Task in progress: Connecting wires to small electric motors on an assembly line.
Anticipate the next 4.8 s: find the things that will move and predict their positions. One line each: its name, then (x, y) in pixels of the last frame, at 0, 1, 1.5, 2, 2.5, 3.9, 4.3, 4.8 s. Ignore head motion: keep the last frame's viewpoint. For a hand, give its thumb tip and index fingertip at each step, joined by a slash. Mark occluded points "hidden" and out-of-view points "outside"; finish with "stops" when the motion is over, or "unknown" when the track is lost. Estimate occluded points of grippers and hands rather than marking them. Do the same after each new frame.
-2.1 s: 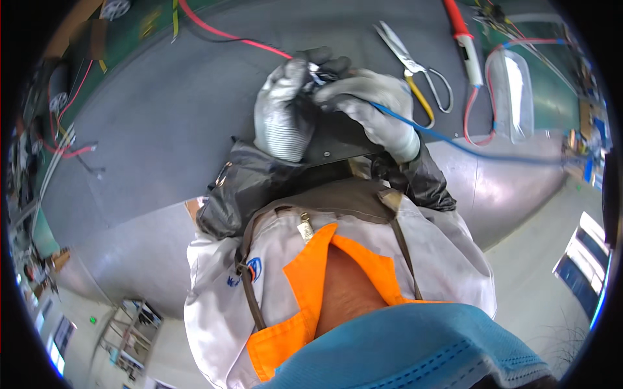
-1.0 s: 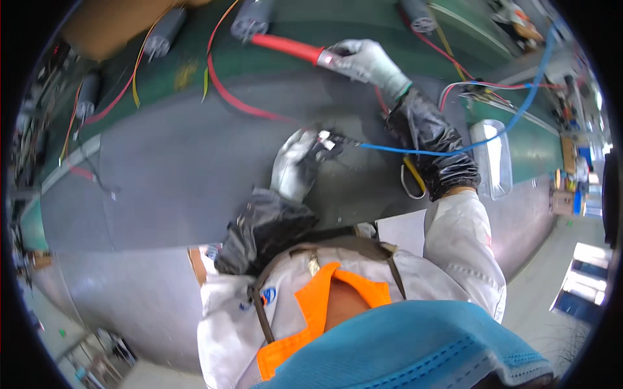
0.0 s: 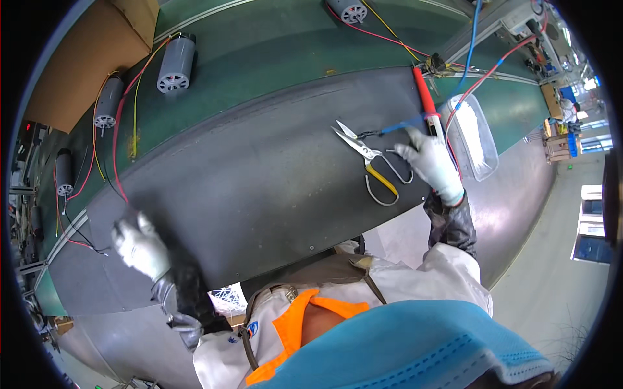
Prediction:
blue test lead with clip: (385, 130) (409, 108) (421, 97) stops
red and black motor leads: (115, 160) (111, 190) stops
grey cylindrical motor with wires: (348, 8) (357, 8) (326, 133) (307, 209) (312, 200) (294, 216) (309, 211) (302, 215)
white cable tie: hidden hidden hidden hidden hidden hidden (337, 207) (274, 193)
left hand: (142, 211)/(125, 212) (341, 115)/(337, 95) (305, 116)/(306, 87) (280, 194)/(274, 173) (238, 194)/(274, 203) (266, 186)/(253, 190) (273, 179)/(263, 196) (261, 188)/(263, 192)
right hand: (393, 147)/(393, 131) (365, 23)/(365, 25) (354, 162)/(351, 139) (300, 193)/(280, 142) (322, 271)/(310, 268) (490, 107)/(488, 100) (371, 170)/(355, 163) (312, 216)/(303, 207)

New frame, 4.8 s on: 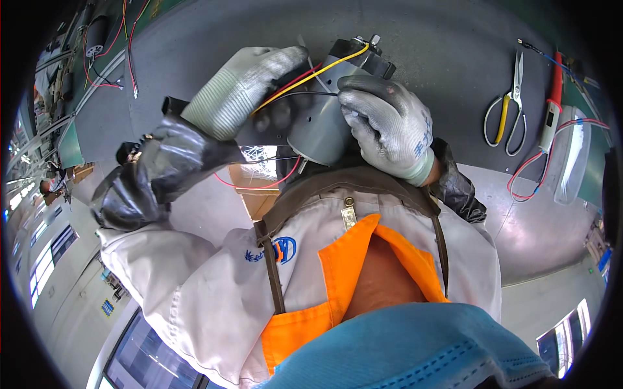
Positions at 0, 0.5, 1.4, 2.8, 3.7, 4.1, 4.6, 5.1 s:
yellow-handled scissors: (514, 97) (514, 97) (514, 97) (514, 97) (488, 134) (474, 117) (503, 111) (503, 111)
grey cylindrical motor with wires: (333, 107) (338, 110) (358, 110) (374, 122) (381, 120) (381, 120) (389, 118) outside
white cable tie: (311, 66) (364, 42) (401, 52) (450, 59) (437, 51) (364, 41) hidden hidden
left hand: (292, 53)/(302, 62) (337, 52)/(341, 48) (353, 69)/(353, 41) (395, 86)/(401, 72) (425, 37)/(439, 22) (377, 44)/(389, 33) (366, 137)/(375, 66) outside
right hand: (350, 116)/(342, 98) (383, 49)/(375, 18) (433, 46)/(424, 44) (480, 33)/(470, 23) (472, 158)/(480, 119) (463, 138)/(481, 111) (441, 128)/(437, 134) outside

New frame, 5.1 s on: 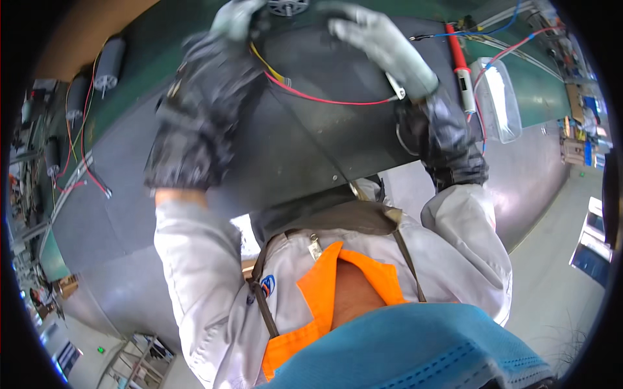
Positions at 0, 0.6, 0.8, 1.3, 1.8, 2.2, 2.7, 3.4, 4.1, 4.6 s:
red and white test probe: (461, 69) (461, 69) (461, 69) (461, 69) (461, 69) (457, 61) (325, 23) (315, 17) (464, 69) (464, 69)
blue test lead with clip: (433, 36) (414, 48) (365, 118) (384, 119) (354, 113) (358, 95) (361, 95) (357, 97) (363, 115) (423, 23)
grey cylindrical motor with wires: (288, 6) outside stops
left hand: (255, 4)/(251, 10) (285, 201)/(293, 202) (288, 147)/(298, 138) (298, 75)/(320, 77) (295, 87)/(313, 81) (291, 79)/(315, 77) (287, 86)/(310, 78) (293, 88)/(316, 84) (294, 89)/(311, 91) (158, 243)/(144, 243)
right hand: (332, 29)/(325, 21) (380, 82)/(369, 78) (352, 129)/(341, 122) (356, 111)/(346, 67) (346, 110)/(343, 62) (456, 75)/(466, 65) (346, 27)/(341, 17) (344, 22)/(339, 12) (384, 148)/(369, 111) (365, 118)/(354, 110)

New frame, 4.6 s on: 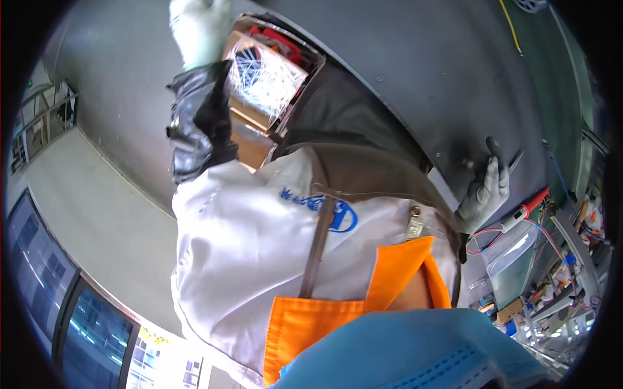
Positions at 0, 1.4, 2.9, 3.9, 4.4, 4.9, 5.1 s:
left hand: outside outside outside (532, 137)/(542, 141) (533, 136)/(545, 137) (518, 124)/(546, 134) (511, 122)/(542, 127)
right hand: (493, 158)/(491, 144) (501, 72)/(492, 54) (540, 117)/(538, 103) (545, 130)/(545, 114) (555, 146)/(546, 114) (525, 100)/(535, 93) (519, 99)/(537, 96)

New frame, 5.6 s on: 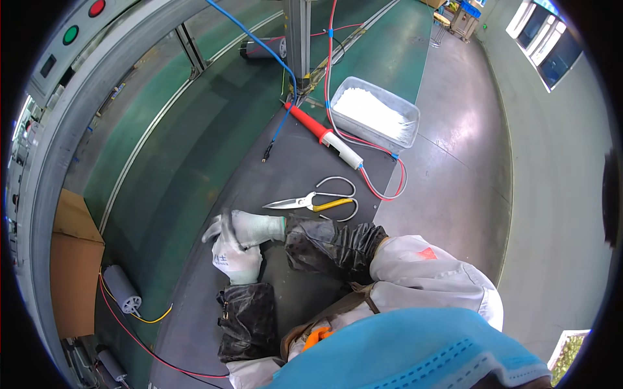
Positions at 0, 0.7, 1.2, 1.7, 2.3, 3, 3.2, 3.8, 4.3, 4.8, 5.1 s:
yellow-handled scissors: (306, 202) (307, 198) (324, 232) (345, 227) (391, 228) (464, 272) (433, 265) (415, 248) (427, 241) (468, 225) (490, 248)
left hand: (250, 236)/(224, 209) (237, 226)/(204, 208) unknown
right hand: (225, 249)/(208, 241) (320, 207)/(306, 183) (357, 246)/(336, 223) (376, 242)/(356, 216) (354, 257)/(344, 184) (387, 284)/(449, 225) (362, 271)/(400, 198) (350, 256)/(354, 181) (366, 248)/(388, 176) (419, 239)/(449, 161) (445, 272)/(506, 192)

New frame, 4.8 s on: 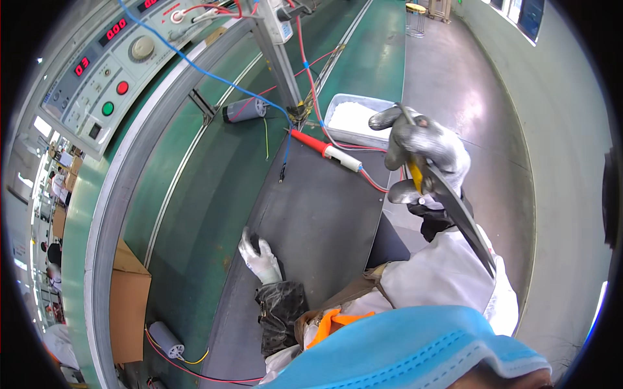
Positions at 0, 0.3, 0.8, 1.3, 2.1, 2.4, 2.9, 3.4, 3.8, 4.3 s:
yellow-handled scissors: (434, 185) (450, 198) (371, 187) (312, 182) (327, 184) stops
grey cylindrical motor with wires: (244, 110) (244, 110) (244, 110) (244, 110) (226, 138) (234, 180) (299, 312) (268, 313) (293, 284) (296, 276)
left hand: (261, 241)/(245, 228) (258, 240)/(243, 228) (262, 240)/(246, 228) (262, 235)/(248, 223) (268, 230)/(252, 218) (250, 230)/(229, 226) (252, 302)/(244, 294) (250, 308)/(255, 301) (256, 282)/(259, 288) (271, 276)/(272, 284)
right hand: (387, 202)/(385, 140) (408, 219)/(415, 144) (346, 210)/(329, 163) (312, 201)/(303, 183) (250, 129)/(242, 107) (243, 185)/(239, 166) (285, 290)/(258, 295) (301, 348)/(295, 340) (315, 284)/(302, 289) (349, 117)/(348, 113)

